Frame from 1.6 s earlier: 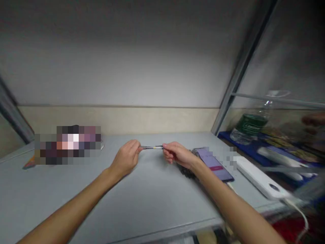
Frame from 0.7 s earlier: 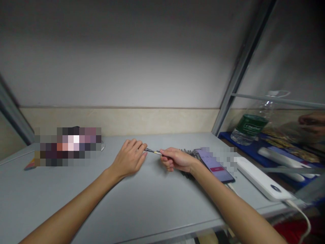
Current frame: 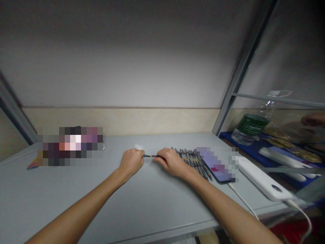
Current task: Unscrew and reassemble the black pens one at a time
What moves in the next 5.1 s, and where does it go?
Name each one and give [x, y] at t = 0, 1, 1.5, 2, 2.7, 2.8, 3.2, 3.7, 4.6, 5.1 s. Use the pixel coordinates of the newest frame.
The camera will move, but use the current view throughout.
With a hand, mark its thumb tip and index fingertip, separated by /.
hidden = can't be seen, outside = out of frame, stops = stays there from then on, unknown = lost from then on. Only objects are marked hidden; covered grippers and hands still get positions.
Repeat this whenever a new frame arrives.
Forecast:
black click pen: [151, 156] [156, 149] [155, 144] [155, 143] [155, 144] [156, 144] [156, 141] [157, 137] [156, 139] [155, 142]
left hand: [139, 157]/[140, 159] [146, 145]/[145, 149] [142, 143]/[142, 144] [142, 143]/[142, 144] [141, 144]/[141, 144] [142, 144]/[142, 145] [140, 141]/[140, 144] [137, 140]/[136, 141] [138, 141]/[137, 142] [141, 143]/[141, 145]
right hand: [155, 159]/[158, 162] [161, 148]/[159, 149] [165, 142]/[164, 141] [168, 139]/[166, 147] [166, 143]/[166, 142] [167, 144]/[167, 140] [169, 141]/[172, 137] [176, 135]/[179, 131] [174, 138]/[176, 132] [167, 142]/[167, 139]

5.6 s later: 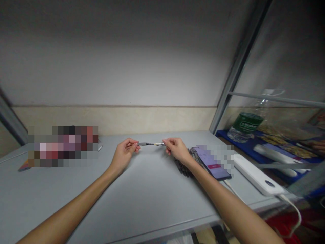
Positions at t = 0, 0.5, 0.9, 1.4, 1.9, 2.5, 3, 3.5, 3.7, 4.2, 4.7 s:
black click pen: [152, 144] [151, 143] [153, 144] [152, 144] [152, 144] [151, 145] [153, 147] [154, 145] [157, 147] stops
left hand: [140, 143]/[139, 144] [138, 143]/[137, 145] [140, 146]/[138, 146] [140, 145]/[138, 145] [139, 145]/[137, 145] [139, 144]/[137, 145] [142, 149]/[143, 149] [143, 150]/[144, 150] [151, 155]/[152, 159] [152, 153]/[148, 163] [153, 155]/[151, 162]
right hand: [163, 140]/[165, 148] [162, 146]/[159, 140] [164, 138]/[163, 152] [163, 140]/[165, 153] [163, 141]/[162, 152] [159, 147]/[160, 147] [159, 149]/[158, 149] [162, 140]/[164, 149] [164, 138]/[164, 147] [163, 141]/[163, 149] [163, 139]/[163, 147]

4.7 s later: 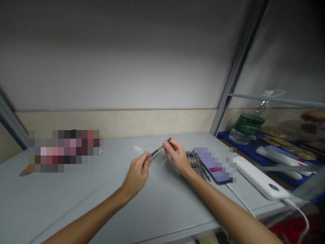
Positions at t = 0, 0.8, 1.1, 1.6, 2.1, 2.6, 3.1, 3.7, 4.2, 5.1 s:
black click pen: [158, 149] [179, 153] [179, 152] [179, 157] [178, 155] [177, 156] [176, 155] [178, 154] [168, 160] [173, 163]
left hand: [153, 159]/[152, 165] [143, 156]/[140, 161] [141, 157]/[139, 160] stops
right hand: [163, 143]/[163, 150] [184, 132]/[186, 143] [182, 132]/[185, 143] [179, 134]/[183, 144] [179, 133]/[182, 144] [177, 135]/[180, 145] [177, 133]/[178, 143] [181, 130]/[181, 144] [161, 151]/[159, 150] [167, 159]/[174, 147]

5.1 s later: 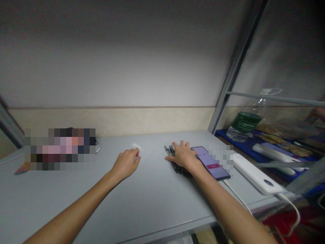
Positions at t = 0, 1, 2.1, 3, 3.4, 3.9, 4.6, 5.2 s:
bunch of black pens: [184, 162] [181, 163] [180, 161] [179, 159] [174, 157] [161, 160] [161, 151] [160, 153]
left hand: [139, 157]/[137, 158] [140, 157]/[138, 158] [139, 157]/[138, 158] [139, 157]/[138, 158] [148, 161]/[147, 159] [169, 171]/[168, 157] [168, 156]/[170, 146] [169, 158]/[166, 142]
right hand: [165, 157]/[173, 145] [168, 158]/[173, 145] [172, 156]/[171, 144] [172, 155]/[171, 142] [167, 148]/[168, 134] [153, 155]/[157, 133] [149, 155]/[161, 127] [148, 158]/[159, 129]

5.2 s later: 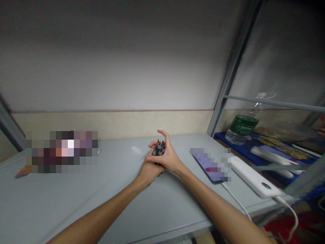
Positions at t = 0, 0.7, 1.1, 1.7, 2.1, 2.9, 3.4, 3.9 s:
bunch of black pens: [159, 156] [157, 155] [157, 155] [158, 155] [158, 158] [123, 156] [115, 158] [116, 162]
left hand: [168, 161]/[166, 145] [164, 159]/[165, 150] [164, 157]/[166, 151] [164, 161]/[166, 156] [163, 161]/[164, 161] [124, 161]/[123, 159] [128, 159]/[114, 158] [130, 158]/[120, 149]
right hand: [148, 161]/[158, 132] [147, 163]/[154, 135] [148, 160]/[152, 138] [151, 158]/[154, 138] [151, 153]/[158, 135] [150, 162]/[155, 141] [149, 174]/[148, 151] [150, 175]/[148, 152]

